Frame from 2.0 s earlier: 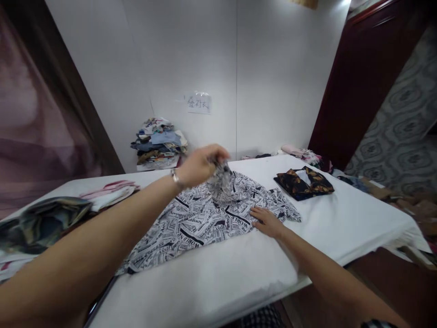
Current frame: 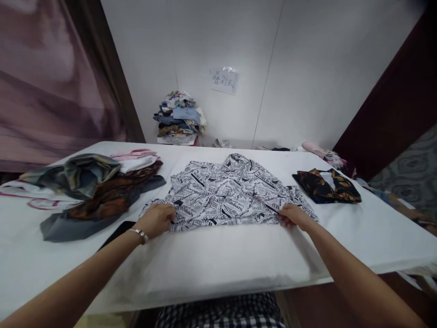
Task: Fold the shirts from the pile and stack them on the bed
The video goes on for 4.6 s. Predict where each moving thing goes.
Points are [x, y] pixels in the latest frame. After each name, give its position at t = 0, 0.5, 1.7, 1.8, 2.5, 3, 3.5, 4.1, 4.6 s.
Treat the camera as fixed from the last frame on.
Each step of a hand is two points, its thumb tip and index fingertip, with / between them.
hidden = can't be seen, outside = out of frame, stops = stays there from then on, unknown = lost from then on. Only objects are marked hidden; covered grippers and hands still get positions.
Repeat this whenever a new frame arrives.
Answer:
black-and-white newspaper print shirt: [225, 196] [222, 196] [219, 195] [217, 195] [221, 196] [225, 193] [228, 201] [222, 204] [220, 205]
left hand: [167, 218]/[172, 222] [201, 201]/[203, 196] [196, 205]/[191, 195] [195, 204]/[191, 195] [193, 225]/[192, 212] [179, 218]/[190, 216] [180, 229]/[189, 221] [198, 211]/[197, 200] [197, 210]/[197, 200]
right hand: [277, 211]/[282, 214] [235, 192]/[230, 191] [272, 209]/[272, 200] [273, 213]/[274, 202] [293, 219]/[286, 205] [293, 213]/[283, 209] unknown

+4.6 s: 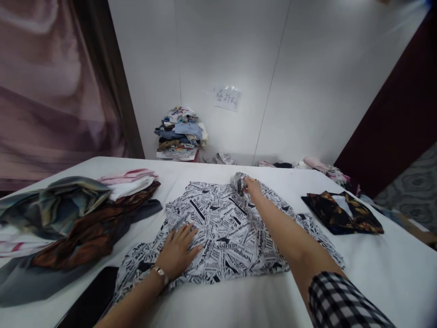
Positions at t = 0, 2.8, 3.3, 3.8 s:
black-and-white newspaper print shirt: [225, 237] [239, 240] [239, 241] [238, 244]
left hand: [198, 245]/[198, 230] [181, 226]/[187, 226] [174, 234]/[180, 237] [174, 239]/[188, 229]

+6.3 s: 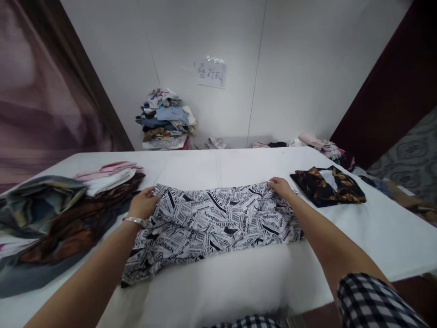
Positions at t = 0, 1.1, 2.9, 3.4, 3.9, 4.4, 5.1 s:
black-and-white newspaper print shirt: [215, 223] [214, 220] [232, 220] [262, 217] [261, 218] [257, 218] [268, 218]
right hand: [268, 184]/[267, 184] [250, 204]/[250, 194] [233, 229]/[229, 219] [239, 229]/[229, 219] [234, 234]/[225, 219] [225, 244]/[225, 245] [258, 200]/[252, 194]

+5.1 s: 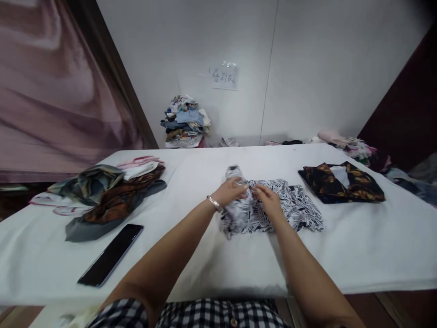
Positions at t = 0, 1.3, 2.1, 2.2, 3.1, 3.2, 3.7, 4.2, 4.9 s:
black-and-white newspaper print shirt: [265, 207] [268, 208] [217, 215] [217, 216] [216, 216] [215, 216] [221, 167] [225, 223] [228, 222]
left hand: [246, 185]/[241, 179] [246, 199]/[238, 189] [189, 210]/[179, 203] [188, 203]/[179, 194] [216, 193]/[218, 180] [216, 191]/[218, 180] [201, 157]/[196, 141] [201, 249]/[202, 218] [213, 199]/[209, 198]
right hand: [256, 190]/[253, 185] [268, 201]/[266, 196] [245, 224]/[247, 210] [256, 230]/[260, 219] [223, 224]/[229, 228] [225, 224]/[231, 227] [250, 169]/[254, 171] [260, 246]/[251, 245] [246, 199]/[248, 197]

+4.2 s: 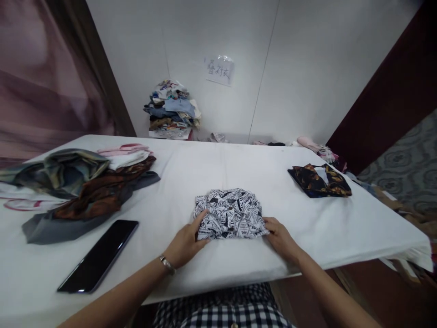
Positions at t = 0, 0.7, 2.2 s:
left hand: [208, 241]/[205, 212] [215, 192]/[209, 192] [201, 213]/[204, 209]
right hand: [264, 234]/[257, 234] [247, 193]/[248, 191] [238, 218]/[239, 204]

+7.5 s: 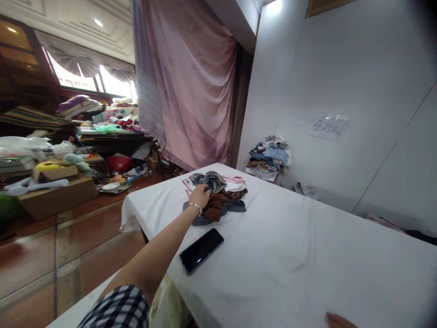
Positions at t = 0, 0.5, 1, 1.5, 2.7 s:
blue-green and yellow plaid shirt: [209, 181] [210, 181] [235, 162] [337, 275] [366, 282]
left hand: [209, 190]/[209, 187] [205, 178]/[205, 181] [251, 159]/[256, 154] [320, 315]/[326, 319] outside

